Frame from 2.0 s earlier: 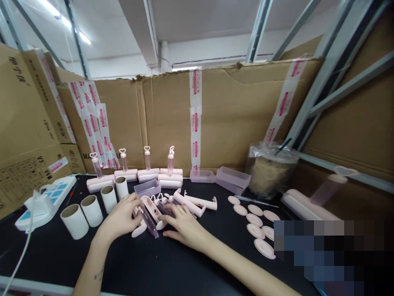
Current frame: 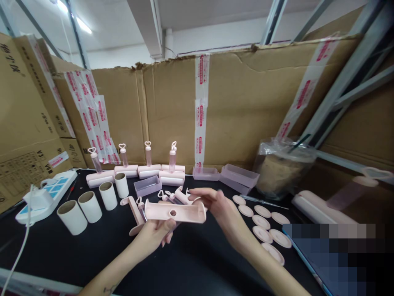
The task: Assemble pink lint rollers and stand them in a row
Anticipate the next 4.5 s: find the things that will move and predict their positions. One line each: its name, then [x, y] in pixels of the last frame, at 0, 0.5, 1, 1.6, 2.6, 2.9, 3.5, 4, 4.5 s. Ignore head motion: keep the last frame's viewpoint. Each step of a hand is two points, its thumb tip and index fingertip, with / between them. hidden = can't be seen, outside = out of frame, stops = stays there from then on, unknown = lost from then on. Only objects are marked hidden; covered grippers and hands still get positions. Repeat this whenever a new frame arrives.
pink roller frame: [175, 212] [182, 215] [186, 210] [189, 207] [187, 217] [183, 212] [195, 248] [184, 230] [184, 230]
clear handle with heart loop: [165, 238] [171, 232] [160, 221] [171, 215] [170, 229] [170, 238] [174, 263] [168, 260] [168, 260]
left hand: [174, 217]/[175, 215] [185, 235]/[182, 218] [174, 221]/[174, 212] [170, 221]/[174, 207] [177, 232]/[178, 233] [180, 233]/[183, 230] [173, 278]/[174, 259] [175, 248]/[169, 231] [126, 179]/[120, 176]
right hand: [202, 202]/[187, 197] [190, 221]/[184, 204] [188, 225]/[181, 202] [184, 219]/[179, 205] [187, 233]/[179, 224] [188, 226]/[178, 209] [191, 246]/[194, 248] [198, 205]/[199, 215] [250, 196]/[247, 198]

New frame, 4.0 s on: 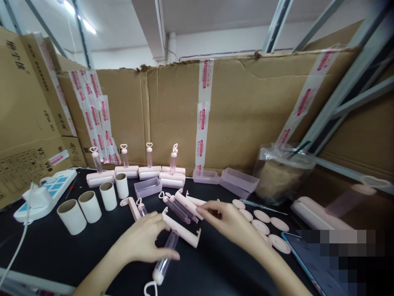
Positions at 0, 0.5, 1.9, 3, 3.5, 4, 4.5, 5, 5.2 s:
white paper roll: [122, 186] [124, 188] [182, 256] [174, 221] [187, 213] [182, 205] stops
pink round end cap: [247, 215] [247, 215] [196, 227] [167, 195] [167, 204] [163, 203] stops
pink round end cap: [239, 204] [239, 204] [239, 204] [239, 204] [238, 205] [238, 205] [208, 200] [205, 203] [205, 205]
left hand: [176, 251]/[169, 233] [127, 180]/[121, 176] [185, 218]/[195, 225] [169, 200]/[172, 195] [171, 202]/[172, 199] [166, 197]/[169, 191] stops
right hand: [199, 208]/[200, 218] [251, 200]/[247, 202] [198, 232]/[201, 229] [240, 208]/[240, 208] [234, 208]/[236, 206] [237, 211]/[234, 206] [213, 202]/[209, 200] [206, 211]/[205, 202] [205, 214]/[200, 201]

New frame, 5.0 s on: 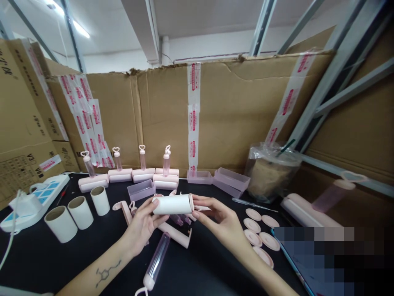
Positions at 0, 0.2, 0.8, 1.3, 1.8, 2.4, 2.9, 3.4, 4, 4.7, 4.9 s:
pink roller frame: [174, 234] [174, 234] [174, 234] [174, 232] [174, 222] [172, 226] [174, 232] [176, 234] [179, 237] [175, 234] [175, 233]
clear handle with heart loop: [157, 261] [157, 261] [157, 261] [157, 265] [160, 258] [160, 259] [174, 267] [176, 267] [180, 270] [175, 268] [175, 269]
white paper roll: [172, 205] [172, 205] [179, 203] [191, 192] [181, 204] [180, 207] [174, 219] [175, 220] [178, 222] [174, 220] [174, 221]
pink round end cap: [153, 206] [153, 205] [159, 199] [174, 180] [161, 199] [159, 203] hidden hidden hidden hidden hidden
pink round end cap: [191, 203] [191, 205] [198, 209] [209, 203] [199, 208] [195, 213] hidden hidden hidden hidden hidden
left hand: [158, 201]/[161, 196] [158, 200]/[160, 195] [161, 205]/[156, 195] [173, 240]/[160, 211] [176, 228]/[161, 203] [175, 222]/[158, 198] [170, 214]/[160, 206] [174, 218]/[167, 213] stops
right hand: [194, 212]/[194, 203] [194, 215]/[189, 201] [197, 205]/[199, 201] [208, 197]/[204, 190] [199, 206]/[199, 199] [196, 207]/[195, 204] [191, 214]/[187, 208] [194, 215]/[192, 220] [195, 216]/[206, 223] [193, 215]/[190, 207] [192, 214]/[188, 215]

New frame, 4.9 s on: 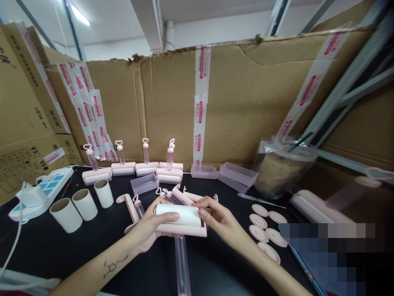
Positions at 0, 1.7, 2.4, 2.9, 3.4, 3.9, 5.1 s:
pink roller frame: [181, 229] [173, 217] [181, 219] [176, 212] [168, 198] [136, 178] [140, 174]
clear handle with heart loop: [181, 265] [165, 252] [170, 257] [171, 256] [165, 239] [130, 168] [139, 161]
white paper roll: [179, 215] [175, 202] [182, 205] [178, 199] [167, 188] [137, 182] [140, 180]
translucent purple cover: [145, 183] hidden [184, 195] [179, 197] [168, 186] [137, 183] [140, 180]
clear handle with heart loop: [139, 210] [139, 210] [139, 210] [139, 210] [139, 210] [139, 210] [142, 221]
left hand: [178, 214]/[170, 209] [179, 228]/[182, 224] [185, 228]/[184, 232] [185, 225]/[188, 227] [164, 201]/[182, 208] [169, 219]/[177, 224] [157, 224]/[157, 229]

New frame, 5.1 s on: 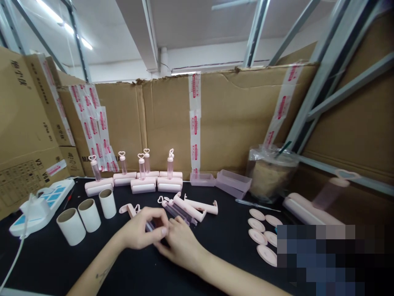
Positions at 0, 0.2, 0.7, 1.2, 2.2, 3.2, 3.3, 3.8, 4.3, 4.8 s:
clear handle with heart loop: [150, 226] [164, 221] [185, 233] [168, 221] [173, 217] [173, 222] [174, 224] [173, 227] [177, 233] [180, 255]
pink roller frame: [188, 209] [188, 209] [188, 209] [190, 208] [188, 201] [190, 211] [190, 212] [187, 215] [197, 224] [204, 260]
left hand: [164, 228]/[164, 232] [139, 218]/[155, 214] [179, 226]/[181, 220] [174, 214]/[172, 206] [172, 218]/[175, 210] [177, 226]/[182, 221] [178, 227]/[182, 221] [177, 230]/[177, 220] [181, 240]/[178, 230] [180, 262]/[183, 252]
right hand: [158, 241]/[159, 236] [176, 222]/[173, 221] [193, 202]/[187, 207] [196, 211]/[195, 212] [189, 221]/[192, 217] [190, 218]/[183, 204] [189, 220]/[183, 207] [185, 220]/[177, 208] [193, 215]/[187, 215] [204, 194]/[203, 203]

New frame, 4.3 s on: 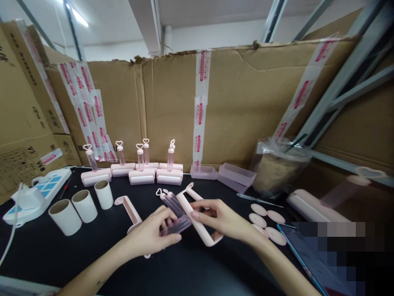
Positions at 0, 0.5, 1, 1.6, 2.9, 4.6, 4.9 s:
white paper roll: [103, 194] [103, 194] [103, 194] [104, 199] [226, 191] [179, 216] [181, 217]
white paper roll: [84, 206] [84, 206] [84, 206] [86, 202] [212, 184] [216, 185] [216, 185]
white paper roll: [65, 217] [65, 217] [65, 217] [65, 217] [73, 215] [147, 190] [147, 190]
clear handle with heart loop: [175, 227] [177, 248] [174, 248] hidden [175, 256] stops
pink roller frame: [197, 220] [202, 255] [200, 258] [193, 223] [203, 261] stops
pink round end cap: [257, 220] [257, 220] [257, 220] [257, 220] [257, 220] hidden [221, 201]
left hand: [179, 236]/[176, 225] [178, 257]/[181, 247] [174, 255]/[177, 243] [175, 255]/[182, 233] [86, 192]/[81, 179] [182, 231]/[179, 206] [185, 233]/[181, 210]
right hand: [193, 211]/[186, 210] [206, 188]/[204, 197] [121, 194]/[117, 177] [75, 206]/[84, 187] [224, 189]/[222, 170] unknown

